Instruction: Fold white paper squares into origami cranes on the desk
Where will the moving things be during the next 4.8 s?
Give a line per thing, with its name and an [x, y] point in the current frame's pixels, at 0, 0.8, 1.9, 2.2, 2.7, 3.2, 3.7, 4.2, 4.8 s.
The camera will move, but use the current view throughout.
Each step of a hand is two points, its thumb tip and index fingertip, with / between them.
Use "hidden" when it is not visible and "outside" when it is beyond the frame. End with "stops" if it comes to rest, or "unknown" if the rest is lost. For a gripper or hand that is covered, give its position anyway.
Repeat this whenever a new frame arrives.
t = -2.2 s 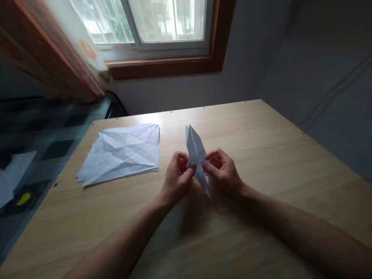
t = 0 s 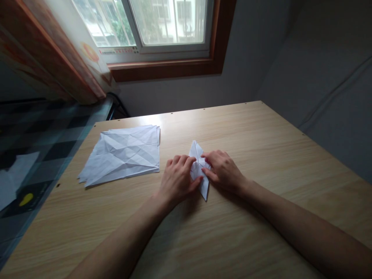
creased white paper square: [199, 167] [202, 168] [202, 169] [203, 171] [204, 171] [195, 165] [197, 167] [197, 164] [201, 157]
left hand: [200, 176]/[197, 164] [201, 176]/[198, 163] [193, 168]/[198, 166] [192, 167]/[189, 170] [205, 183]/[201, 167] [186, 161]/[186, 162] [186, 159]/[187, 149] [185, 159]/[189, 160] [182, 156]/[184, 161]
right hand: [204, 169]/[200, 160] [212, 167]/[199, 158] [212, 167]/[205, 167] [208, 163]/[210, 160] [217, 164]/[207, 159] [208, 167]/[205, 150] [202, 172]/[202, 161] [203, 174]/[199, 157] [217, 146]/[221, 147]

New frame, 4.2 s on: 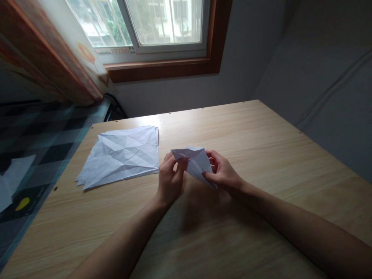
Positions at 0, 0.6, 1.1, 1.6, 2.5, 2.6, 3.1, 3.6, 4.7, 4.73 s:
creased white paper square: [196, 164] [200, 157] [207, 158] [217, 171] [197, 158] [200, 159] [202, 167] [211, 169] [215, 173] [216, 173]
left hand: [185, 159]/[188, 160] [182, 156]/[183, 161] [189, 178]/[205, 161] [211, 199]/[206, 178] [184, 158]/[179, 165] [185, 158]/[179, 163] [182, 152]/[177, 148] [182, 157]/[171, 142] [204, 183]/[189, 155] [204, 183]/[189, 154]
right hand: [203, 174]/[199, 157] [216, 146]/[220, 146] [218, 146]/[220, 144] [216, 151]/[218, 148] [235, 162]/[211, 151] [230, 160]/[206, 150] [225, 154]/[215, 149] [221, 147]/[222, 140] [226, 172]/[227, 150] [227, 172]/[229, 149]

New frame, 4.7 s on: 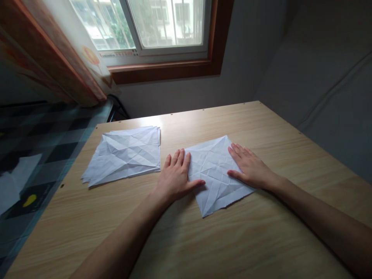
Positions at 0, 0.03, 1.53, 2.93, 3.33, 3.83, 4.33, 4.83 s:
creased white paper square: [216, 172] [216, 172] hidden [128, 148] stops
right hand: [226, 172]/[227, 149] [227, 171]/[229, 149] [229, 159]/[231, 147] [269, 181]/[240, 136] [219, 219]/[204, 173] [217, 209]/[205, 174] [221, 181]/[215, 170] [224, 173]/[221, 161]

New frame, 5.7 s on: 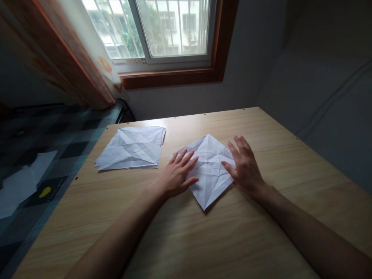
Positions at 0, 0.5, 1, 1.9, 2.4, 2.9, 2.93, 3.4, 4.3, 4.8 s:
creased white paper square: [208, 167] [206, 167] [206, 165] [202, 162] [203, 160] [200, 164] [201, 164] [200, 164] [189, 162] [188, 156]
left hand: [196, 178]/[197, 158] [196, 187]/[193, 160] [193, 211]/[199, 174] [188, 210]/[195, 174] [179, 173]/[180, 157] [183, 175]/[193, 161] [183, 176]/[193, 162] [189, 179]/[191, 162] [200, 182]/[201, 170] [192, 167]/[197, 161]
right hand: [222, 162]/[224, 144] [224, 179]/[223, 157] [229, 188]/[227, 170] [229, 163]/[220, 159] [228, 162]/[231, 169] [222, 162]/[217, 144] [219, 163]/[212, 146] [211, 172]/[208, 154] [210, 174]/[209, 176] [214, 158]/[209, 149]

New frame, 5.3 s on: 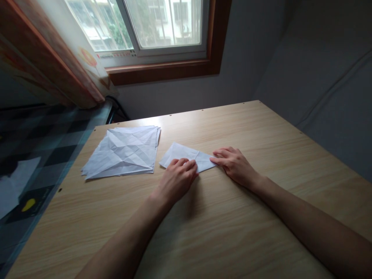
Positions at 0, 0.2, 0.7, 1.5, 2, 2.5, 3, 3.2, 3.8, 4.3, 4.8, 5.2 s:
creased white paper square: [189, 158] [190, 157] [188, 144] [200, 167] [197, 165] [198, 164] [197, 165] [199, 164] [200, 163] [198, 163] [201, 147] [182, 149]
left hand: [198, 174]/[197, 171] [196, 175]/[196, 175] [189, 159]/[183, 152] [189, 165]/[187, 147] [197, 173]/[196, 158] [196, 175]/[199, 155] [202, 178]/[202, 159] [200, 174]/[201, 158] [201, 177]/[198, 155] [199, 174]/[188, 144] [210, 177]/[191, 149] [194, 166]/[190, 157]
right hand: [219, 161]/[209, 161] [225, 156]/[215, 156] [222, 163]/[225, 140] [216, 175]/[206, 174] [217, 165]/[211, 155] [212, 164]/[204, 162] [206, 195]/[203, 162] [215, 198]/[208, 167] [216, 176]/[217, 165] [209, 170]/[206, 158] [199, 172]/[206, 169] [199, 177]/[198, 172]

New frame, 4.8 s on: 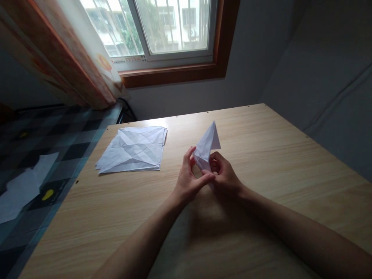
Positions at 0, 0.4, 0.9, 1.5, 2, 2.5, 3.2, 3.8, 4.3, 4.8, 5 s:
creased white paper square: [206, 147] [188, 149] [209, 159] [207, 157] [209, 155] [207, 153] [216, 156] [205, 165] [202, 166] [203, 173] [201, 173]
left hand: [214, 175]/[196, 148] [199, 165]/[195, 156] [214, 179]/[203, 147] [211, 179]/[199, 146] [211, 176]/[197, 146] [208, 174]/[196, 146] [216, 182]/[209, 151] [194, 163]/[195, 153] [184, 166]/[194, 167] [205, 178]/[203, 158] [206, 181]/[199, 156]
right hand: [203, 171]/[210, 168] [203, 175]/[202, 170] [207, 176]/[205, 160] [206, 172]/[207, 156] [209, 166]/[213, 153] [210, 163]/[211, 153] [209, 161]/[221, 151] [212, 160]/[210, 156] [217, 166]/[210, 168] [206, 180]/[200, 169] [205, 189]/[200, 164]

